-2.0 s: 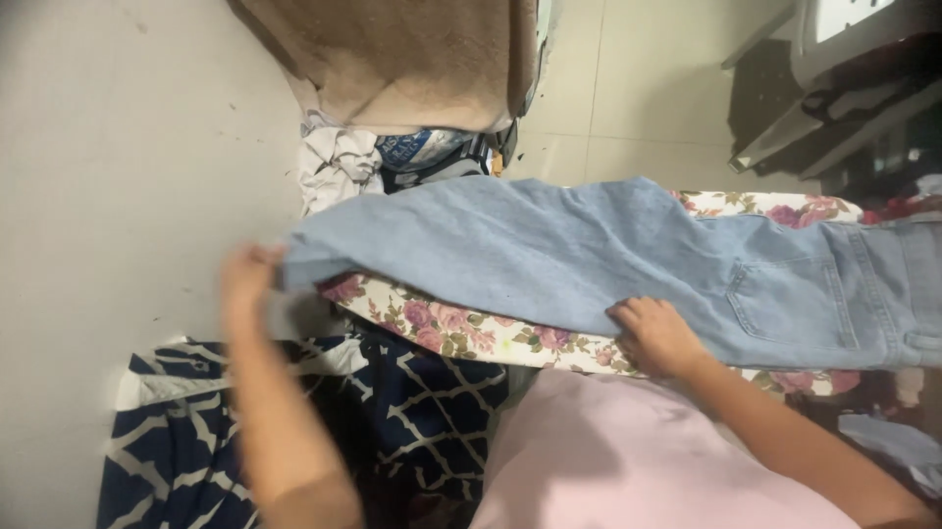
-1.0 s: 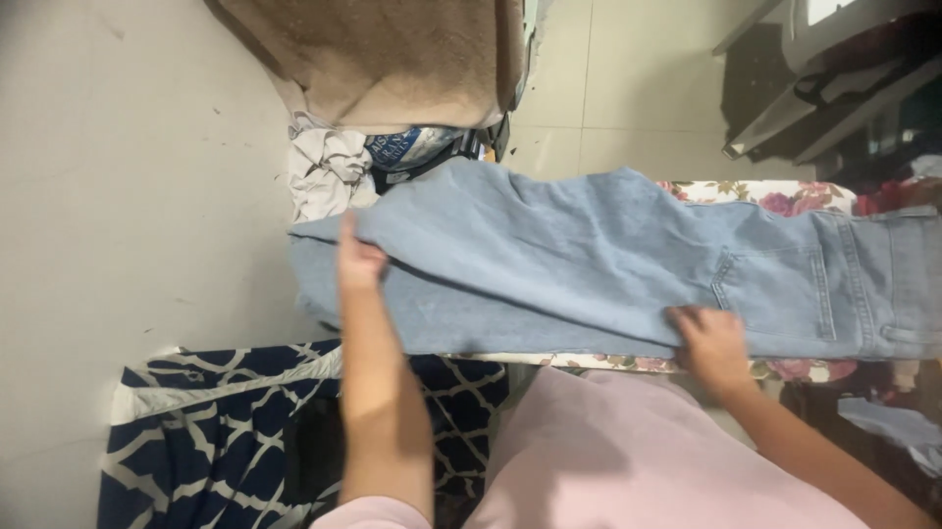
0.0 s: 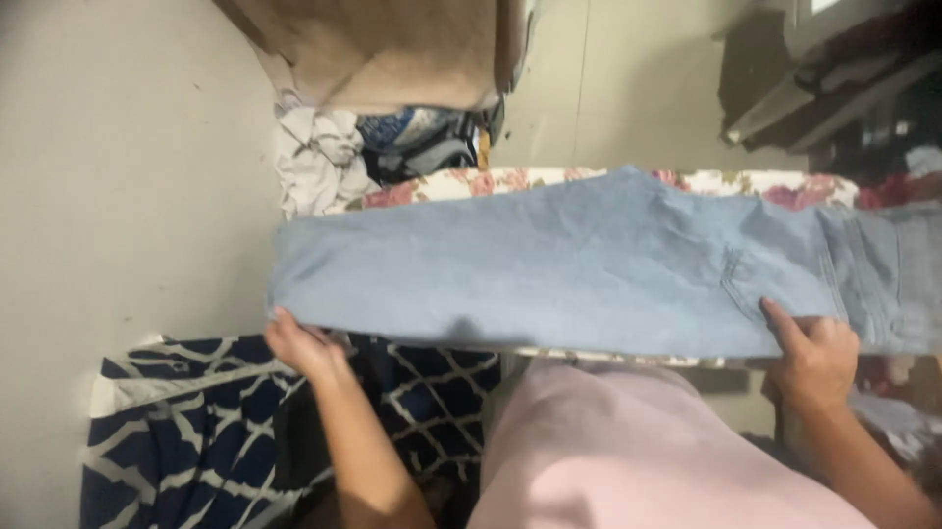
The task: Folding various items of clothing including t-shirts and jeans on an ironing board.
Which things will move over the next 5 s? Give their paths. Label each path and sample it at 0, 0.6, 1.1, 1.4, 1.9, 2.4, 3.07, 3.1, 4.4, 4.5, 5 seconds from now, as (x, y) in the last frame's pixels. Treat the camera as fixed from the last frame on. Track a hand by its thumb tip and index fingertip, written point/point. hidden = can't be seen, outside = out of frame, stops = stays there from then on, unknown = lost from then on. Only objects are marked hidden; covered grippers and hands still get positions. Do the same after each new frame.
light blue jeans: (618, 267) (616, 270) (493, 281) (558, 258) (609, 283) (625, 288) (616, 285) (618, 285) (597, 278) (597, 278) (604, 284)
left hand: (290, 315)/(290, 313) (332, 307)/(350, 303) (109, 251)/(116, 223) (537, 313)/(534, 276) (505, 374)/(506, 324) (438, 345)/(439, 336) (441, 360)/(440, 344) (442, 360)/(439, 343) (486, 258)/(466, 229) (476, 268)/(458, 240) (459, 296)/(438, 279)
right hand: (781, 347)/(762, 309) (589, 338)/(570, 292) (612, 314)/(609, 283) (752, 291)/(725, 278) (795, 297)/(795, 284) (811, 320)/(813, 312) (456, 225)/(459, 210) (445, 226)/(453, 210) (739, 275)/(782, 255) (691, 283)/(724, 252) (551, 266)/(577, 229)

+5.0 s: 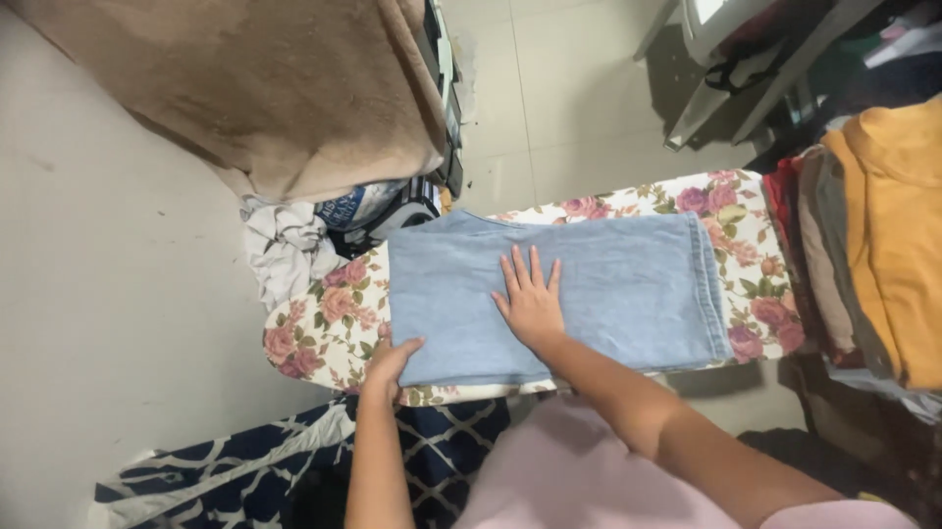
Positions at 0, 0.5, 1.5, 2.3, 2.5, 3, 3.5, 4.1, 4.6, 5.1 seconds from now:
light blue jeans: (552, 297) (546, 293) (560, 290) (663, 263) (653, 267) (635, 258) (620, 292) outside outside outside
left hand: (423, 340)/(403, 328) (393, 359)/(391, 344) (426, 362)/(419, 344) (668, 331)/(685, 295) (628, 311)/(636, 275) (625, 326)/(622, 287) (564, 263)/(566, 266) (908, 139)/(904, 136) (886, 177)/(845, 146) outside
right hand: (497, 292)/(512, 252) (483, 327)/(507, 284) (483, 388)/(483, 330) (673, 318)/(647, 297) (684, 324)/(661, 309) (644, 272)/(665, 240) (697, 324)/(706, 322) outside outside outside

